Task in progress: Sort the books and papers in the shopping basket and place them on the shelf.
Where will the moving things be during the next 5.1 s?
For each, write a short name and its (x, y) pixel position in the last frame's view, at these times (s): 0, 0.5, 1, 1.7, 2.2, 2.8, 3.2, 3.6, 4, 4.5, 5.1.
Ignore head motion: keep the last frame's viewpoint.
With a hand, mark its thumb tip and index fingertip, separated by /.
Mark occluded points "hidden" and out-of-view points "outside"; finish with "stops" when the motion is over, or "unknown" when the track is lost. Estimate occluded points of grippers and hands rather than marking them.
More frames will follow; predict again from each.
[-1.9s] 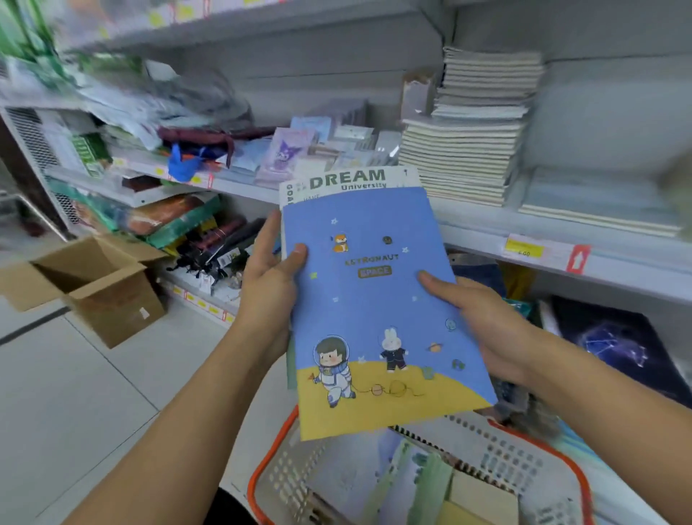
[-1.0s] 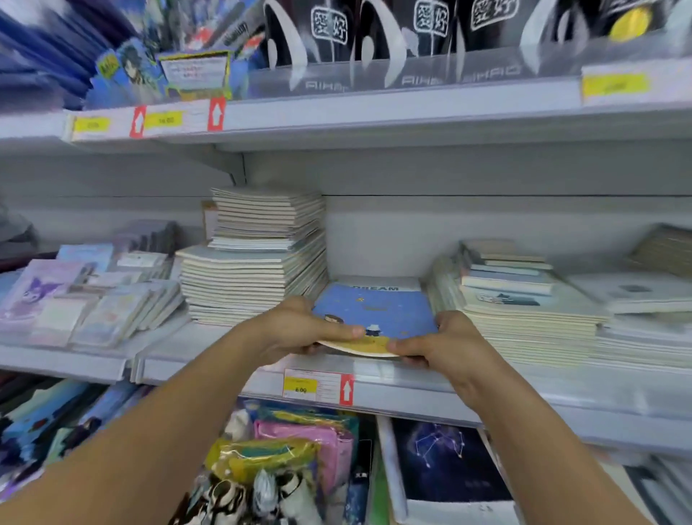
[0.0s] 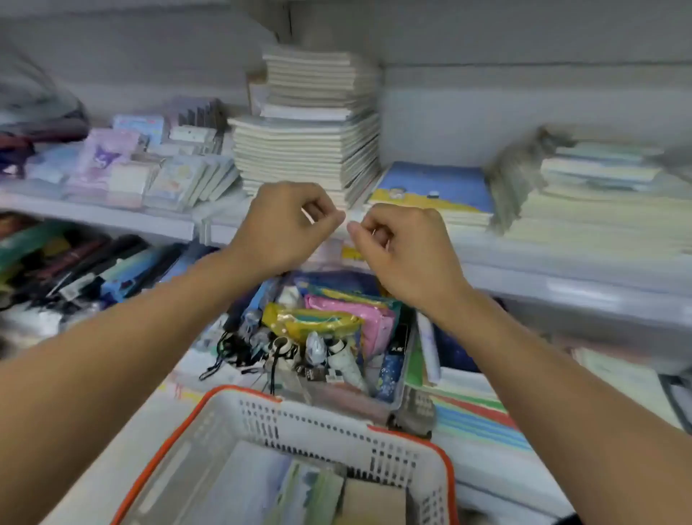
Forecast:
pastel landscape notebook: (270, 493) (257, 523) outside (199, 400) (150, 461) (121, 445) (154, 304) (200, 100) hidden hidden hidden
yellow cartoon girl notebook: outside outside outside outside outside (98, 487) (78, 441) (137, 265) (477, 164) (437, 177) (438, 172)
left hand: (342, 214)/(333, 219) (203, 451)/(198, 443) (202, 466)/(186, 465) (164, 377)/(149, 327) (143, 409)/(172, 366) (155, 395)/(167, 353) (87, 344)/(69, 299) (145, 200)/(109, 141) (434, 229)/(444, 176) (405, 223)/(386, 201) (389, 200)/(368, 188)
right hand: (355, 222)/(366, 242) outside/(324, 479) (291, 491)/(304, 466) (233, 457)/(231, 455) outside/(318, 510) (122, 486)/(144, 402) (198, 387)/(206, 361) (279, 234)/(281, 182) (505, 169)/(498, 156) (449, 237)/(457, 213) (485, 196)/(493, 192)

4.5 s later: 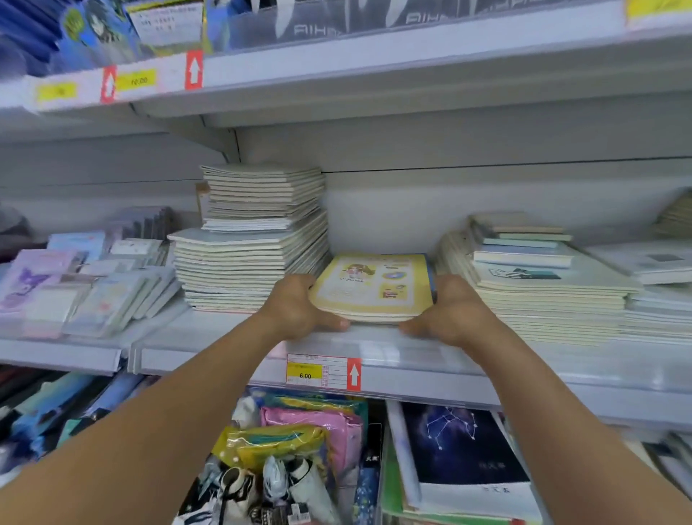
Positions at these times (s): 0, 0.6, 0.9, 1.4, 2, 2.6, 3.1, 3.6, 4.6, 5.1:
yellow cartoon girl notebook: (374, 285) (376, 275) (383, 266) stops
Passcare illustrated notebook: outside outside outside outside outside outside outside outside (91, 514) outside
left hand: (352, 328)/(332, 304) (333, 305)/(313, 293) (199, 491)/(176, 496) outside outside outside outside/(112, 514) outside outside/(29, 521) outside
right hand: (398, 338)/(403, 310) (425, 295)/(431, 293) (232, 511)/(246, 509) outside outside outside outside outside outside outside/(86, 495)

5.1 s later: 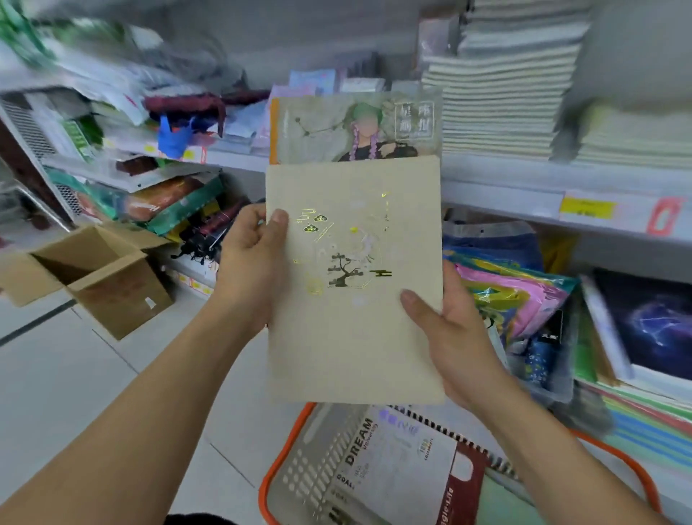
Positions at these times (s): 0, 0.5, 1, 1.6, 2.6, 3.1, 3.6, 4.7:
Passcare illustrated notebook: (355, 132) hidden outside outside hidden hidden hidden hidden
beige notebook with tree drawing: (355, 281) outside (653, 176) (644, 151) (640, 118) stops
white and red DREAM notebook: (405, 471) (405, 471) (405, 471) (405, 471) (405, 471) (413, 475) (408, 413) (362, 362)
mint green cartoon notebook: (508, 503) (508, 503) (508, 503) (508, 503) (508, 503) (508, 503) (508, 503) outside
left hand: (277, 206)/(285, 213) outside (644, 174)/(661, 164) (680, 117)/(665, 123) (518, 270)/(510, 269) unknown
right hand: (404, 292)/(407, 259) outside outside outside (576, 209)/(573, 220) (436, 481)/(464, 479) (434, 369)/(429, 371) (478, 524)/(497, 482)

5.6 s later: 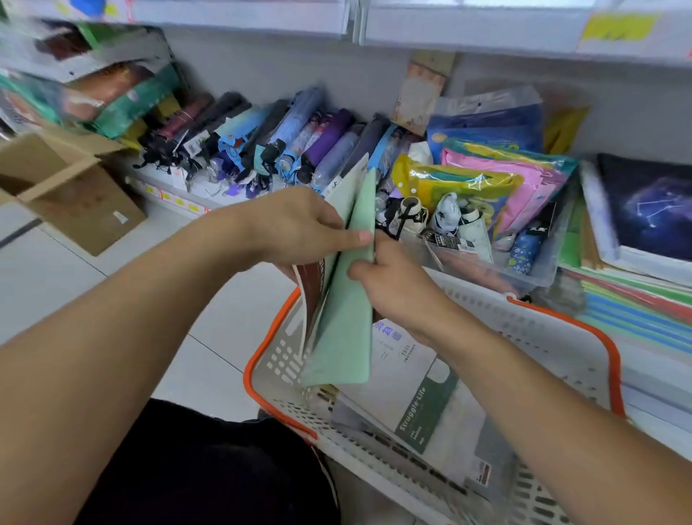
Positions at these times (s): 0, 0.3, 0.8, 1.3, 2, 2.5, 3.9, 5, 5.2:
white and red DREAM notebook: (324, 260) (326, 138) outside hidden hidden outside hidden hidden hidden
mint green cartoon notebook: (348, 298) (299, 248) (245, 195) outside outside outside hidden hidden hidden
white and green DREAM notebook: (400, 384) (400, 384) (400, 384) hidden hidden hidden (385, 368) (320, 260) (326, 270)
white watercolor notebook: (454, 438) (454, 438) (454, 438) (454, 438) (454, 438) (454, 438) (454, 438) (404, 395) (411, 399)
left hand: (375, 236)/(349, 251) (286, 218)/(311, 198) (172, 136)/(183, 73) outside outside outside (351, 291)/(337, 277) (302, 241)/(327, 228) (311, 246)/(338, 232)
right hand: (349, 263)/(337, 253) (293, 262)/(312, 206) (321, 169)/(326, 123) outside outside outside (424, 355)/(432, 347) (417, 412)/(452, 361) (425, 413)/(465, 368)

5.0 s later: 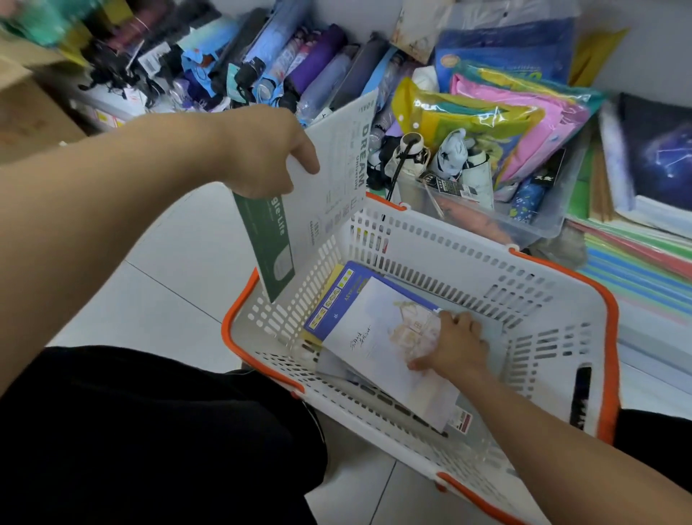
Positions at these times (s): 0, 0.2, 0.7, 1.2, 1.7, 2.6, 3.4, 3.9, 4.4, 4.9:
white and green DREAM notebook: (311, 195) (319, 207) (317, 213) (222, 148) hidden hidden hidden hidden hidden hidden
white watercolor notebook: (395, 349) (401, 352) (403, 352) (383, 188) outside hidden outside hidden hidden hidden
gray mountain notebook: (470, 417) (470, 417) (470, 417) (470, 417) (470, 417) (470, 417) (470, 417) (420, 361) (365, 222) (292, 223)
dark blue astronaut notebook: (341, 301) (341, 301) (341, 301) (341, 301) (341, 301) (341, 301) (341, 301) (341, 301) (341, 301) (377, 327)
left hand: (289, 173)/(318, 160) (299, 179)/(331, 165) (301, 187)/(333, 177) (208, 125)/(228, 120) unknown
right hand: (405, 364)/(442, 314) (413, 365)/(455, 322) (425, 341)/(442, 325) (419, 212)/(403, 188) outside outside (638, 18)/outside (425, 384)/(458, 323) (361, 228)/(354, 216) (405, 356)/(423, 322)

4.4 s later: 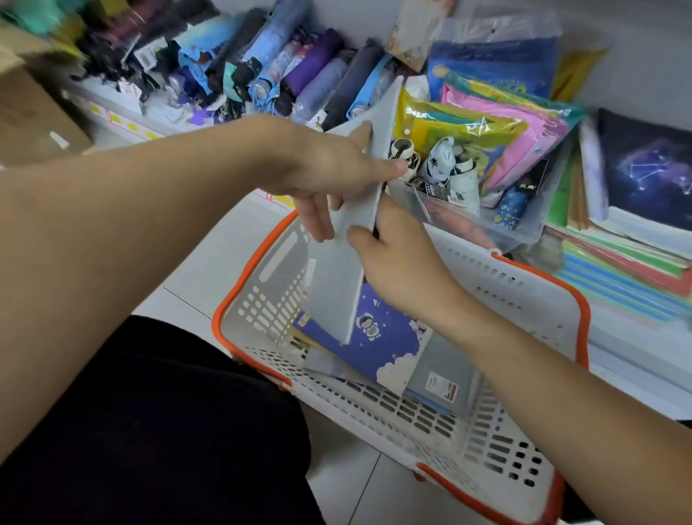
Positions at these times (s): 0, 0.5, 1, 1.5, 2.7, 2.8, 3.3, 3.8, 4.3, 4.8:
gray mountain notebook: (351, 222) (281, 222) (247, 206) outside hidden hidden hidden hidden hidden hidden
dark blue astronaut notebook: (373, 333) (365, 325) (365, 287) (327, 54) hidden outside outside outside hidden hidden
gray notebook with barcode label: (446, 373) (446, 373) (446, 373) (446, 373) (446, 373) (446, 373) (446, 373) (446, 373) (403, 335) (384, 300)
left hand: (401, 170)/(375, 117) (276, 155)/(315, 161) (236, 143)/(278, 160) outside outside outside outside outside (361, 217)/(351, 194) (417, 215)/(396, 198)
right hand: (350, 228)/(344, 216) (391, 354)/(409, 321) (411, 273)/(404, 273) (403, 156)/(380, 130) outside outside outside outside (406, 376)/(440, 305) (390, 272)/(390, 271)

